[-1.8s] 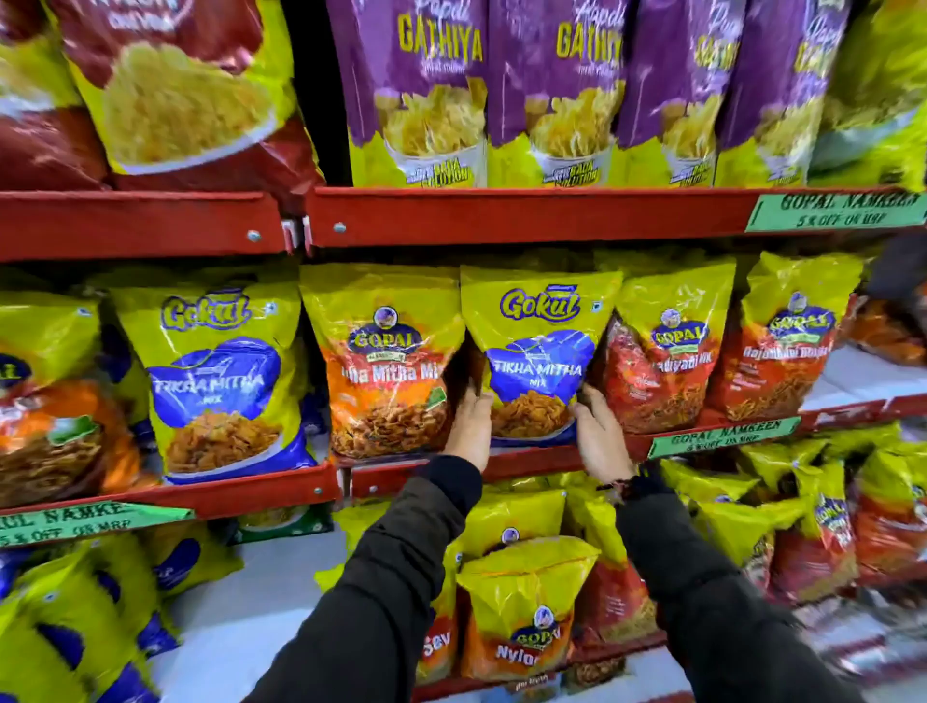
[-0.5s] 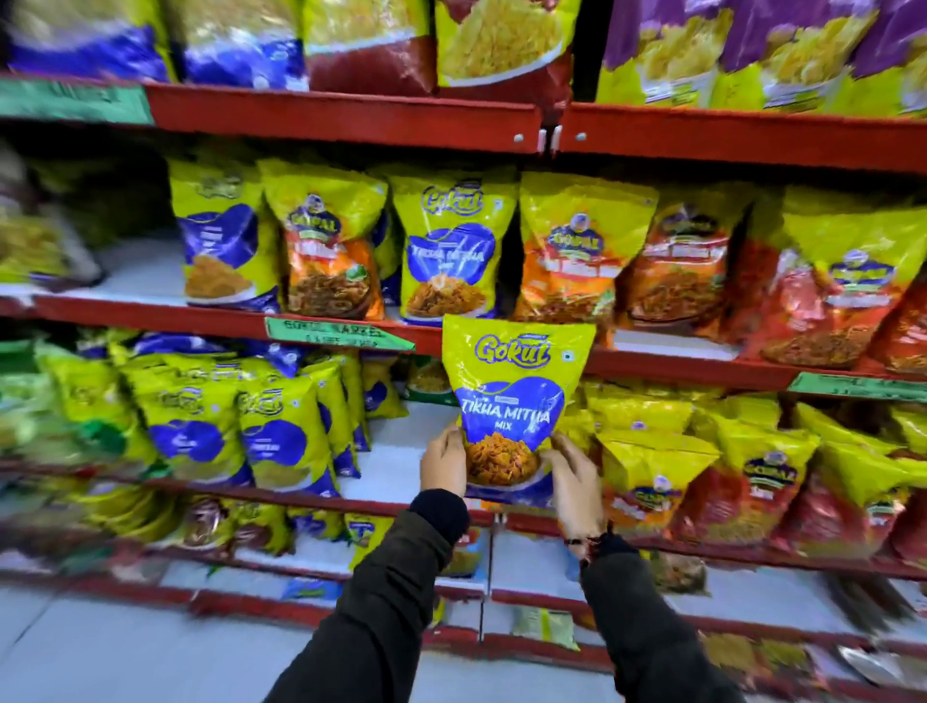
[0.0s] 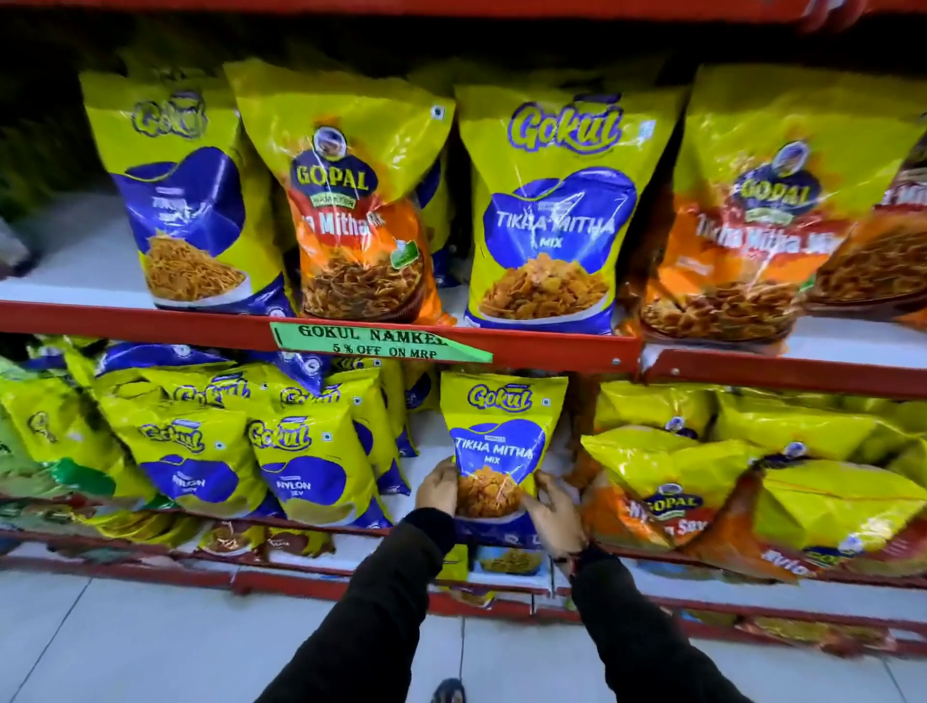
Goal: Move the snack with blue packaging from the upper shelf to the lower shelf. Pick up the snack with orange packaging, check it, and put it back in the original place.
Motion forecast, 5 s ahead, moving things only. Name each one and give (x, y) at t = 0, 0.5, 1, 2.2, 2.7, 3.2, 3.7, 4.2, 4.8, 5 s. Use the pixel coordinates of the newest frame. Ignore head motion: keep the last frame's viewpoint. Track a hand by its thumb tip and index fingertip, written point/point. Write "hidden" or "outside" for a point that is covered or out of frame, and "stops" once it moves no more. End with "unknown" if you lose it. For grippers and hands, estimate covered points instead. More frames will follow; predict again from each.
yellow and orange Gopal Tikha Mitha snack bag: (348, 200) (348, 200) (348, 200) (469, 252) (761, 389) (883, 443) (844, 430) (903, 409) stops
left hand: (449, 471)/(459, 466) (458, 469)/(456, 450) (371, 363)/(383, 327) (394, 281)/(419, 269) (736, 417)/(711, 402) (876, 505)/(841, 473) (788, 485)/(766, 454) (898, 467)/(842, 428) (884, 456)/(822, 426) (883, 459)/(830, 430)
right hand: (514, 493)/(521, 477) (523, 483)/(535, 462) (483, 362)/(477, 330) (537, 282)/(536, 248) (877, 461)/(866, 451) outside outside outside outside outside

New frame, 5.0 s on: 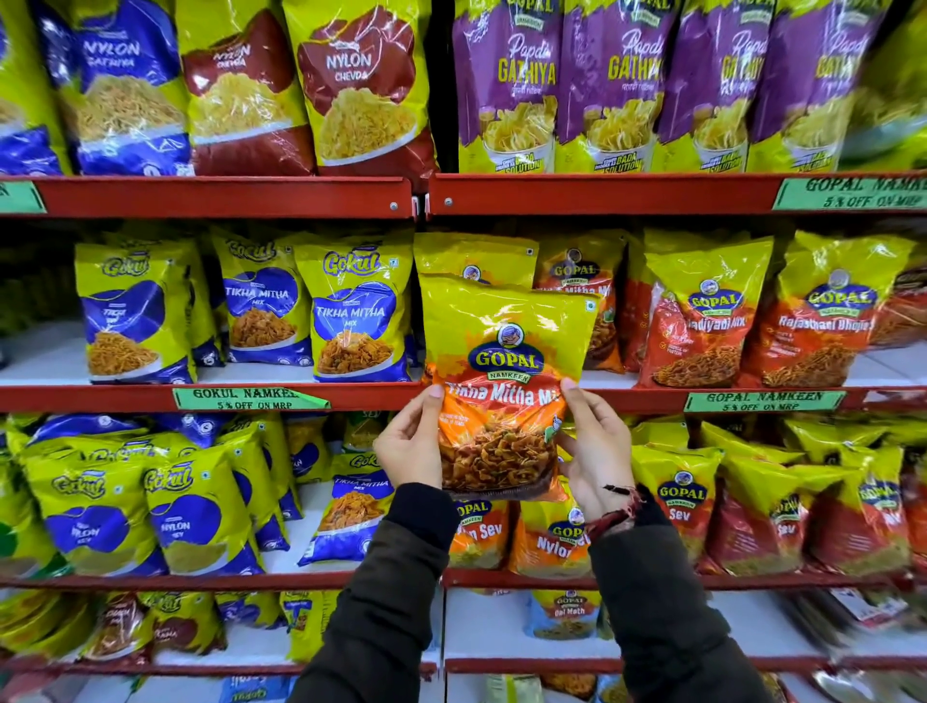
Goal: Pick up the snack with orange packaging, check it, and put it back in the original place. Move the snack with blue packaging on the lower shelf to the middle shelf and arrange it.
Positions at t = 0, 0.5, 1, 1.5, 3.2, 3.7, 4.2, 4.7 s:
yellow and blue Gokul Tikha Mitha snack bag: (352, 506) (352, 506) (352, 506) (352, 506) (368, 508) (349, 505) (260, 420) (245, 301)
yellow and orange Gopal Tikha Mitha snack bag: (501, 386) (508, 384) (569, 346) (588, 303) hidden (566, 323) stops
left hand: (439, 391)/(432, 386) (451, 390)/(449, 389) (500, 363)/(513, 346) (547, 332)/(538, 321) (330, 507)/(341, 516) (302, 511)/(318, 515) (194, 449)/(217, 435) (192, 324)/(202, 311)
right hand: (562, 379)/(555, 390) (567, 406)/(566, 402) (626, 377)/(627, 370) (631, 321)/(630, 316) (390, 517)/(397, 520) (362, 520)/(373, 517) (275, 454)/(282, 435) (250, 329)/(274, 314)

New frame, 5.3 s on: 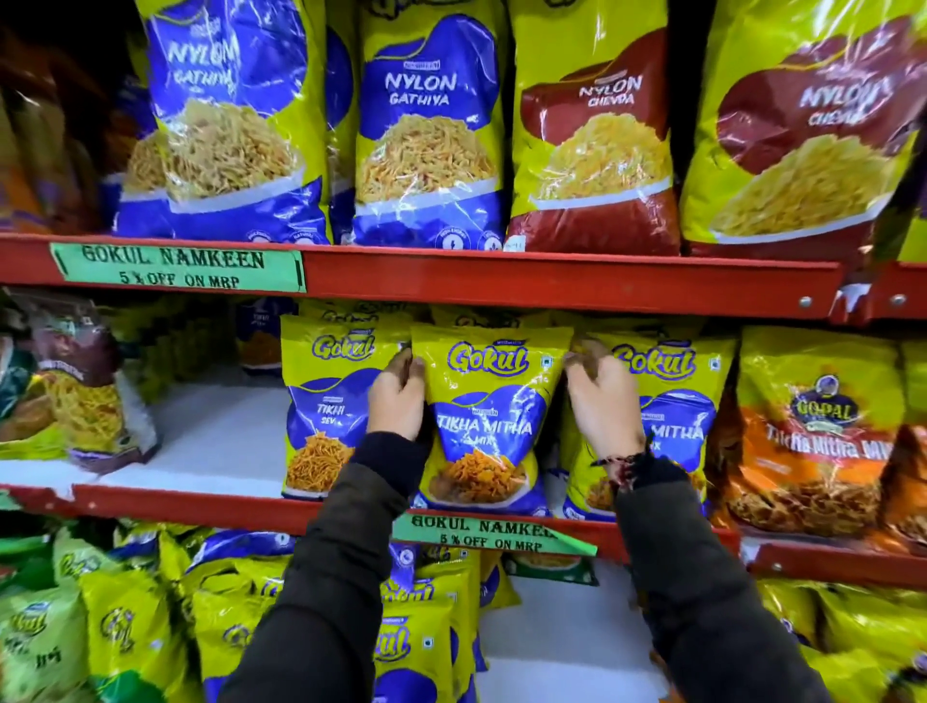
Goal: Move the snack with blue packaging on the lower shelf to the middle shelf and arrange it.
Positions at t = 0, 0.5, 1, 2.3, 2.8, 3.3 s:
yellow and orange Gopal Tikha Mitha snack bag: (910, 449) (910, 449) (910, 449) (910, 449) outside outside
left hand: (418, 358)/(418, 353) (421, 346)/(420, 358) (495, 332)/(480, 330) (785, 345)/(733, 348) (785, 341)/(741, 353) outside/(919, 355)
right hand: (569, 357)/(563, 355) (567, 351)/(574, 345) (683, 344)/(687, 346) (921, 360)/(902, 336) outside/(910, 344) outside

